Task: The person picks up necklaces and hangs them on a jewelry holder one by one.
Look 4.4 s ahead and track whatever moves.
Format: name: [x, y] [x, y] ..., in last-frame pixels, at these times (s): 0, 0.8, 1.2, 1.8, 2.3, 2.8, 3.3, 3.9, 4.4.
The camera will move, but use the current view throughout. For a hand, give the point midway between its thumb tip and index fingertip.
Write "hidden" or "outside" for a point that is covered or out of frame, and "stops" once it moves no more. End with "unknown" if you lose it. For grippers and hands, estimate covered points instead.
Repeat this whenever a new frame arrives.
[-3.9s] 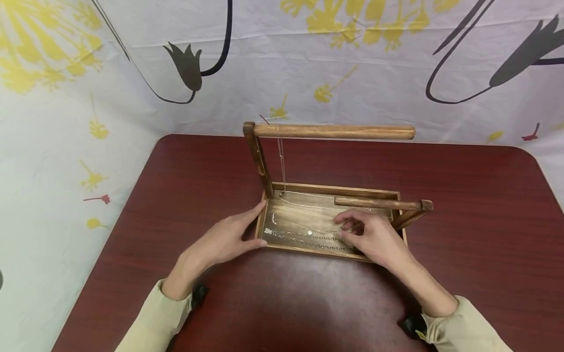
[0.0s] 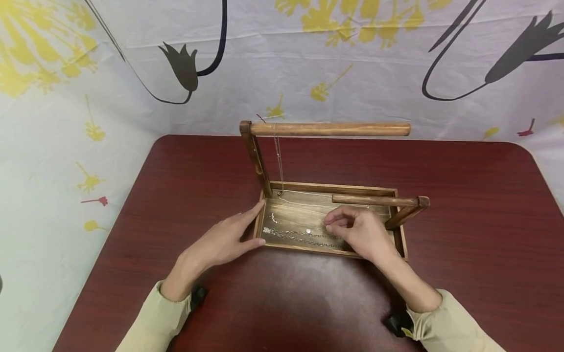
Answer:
thin necklace with curved pendant: [307, 223] [309, 224] [312, 226] [316, 226] [321, 222] [325, 213] [330, 202] [338, 188] [334, 179]
right hand: [331, 226] [329, 225] [327, 227] [327, 222] [330, 210] [337, 196] [345, 181] [353, 162] [347, 156]

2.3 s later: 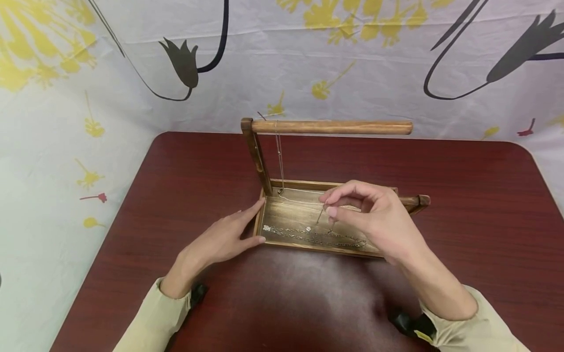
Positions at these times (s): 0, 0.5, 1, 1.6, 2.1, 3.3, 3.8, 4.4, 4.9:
thin necklace with curved pendant: [323, 220] [327, 211] [332, 201] [340, 187] [336, 177] [343, 161] [352, 160] [378, 159] [398, 152]
right hand: [332, 208] [338, 195] [347, 179] [355, 161] [350, 154] [360, 122] [379, 119] [407, 120] [435, 111]

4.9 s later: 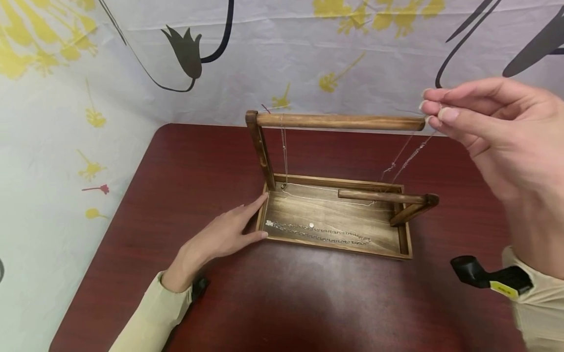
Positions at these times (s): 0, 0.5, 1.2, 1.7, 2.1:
thin necklace with curved pendant: [409, 150] [416, 150] [411, 147] [402, 145] [391, 143]
right hand: [451, 106] [469, 94] [456, 92] [444, 88] [429, 89]

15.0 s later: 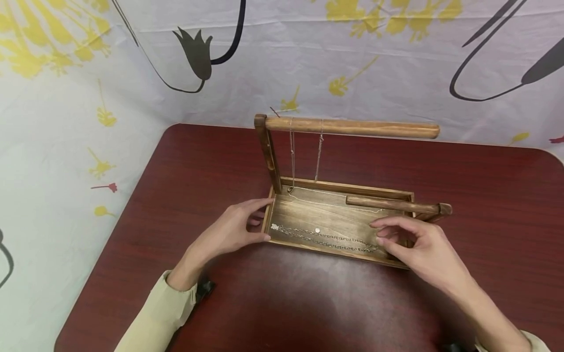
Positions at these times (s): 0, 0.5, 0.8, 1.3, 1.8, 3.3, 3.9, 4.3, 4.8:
right hand: [380, 235] [376, 236] [372, 237] [366, 237] [364, 239] [359, 241] [360, 240] [359, 237] [356, 236]

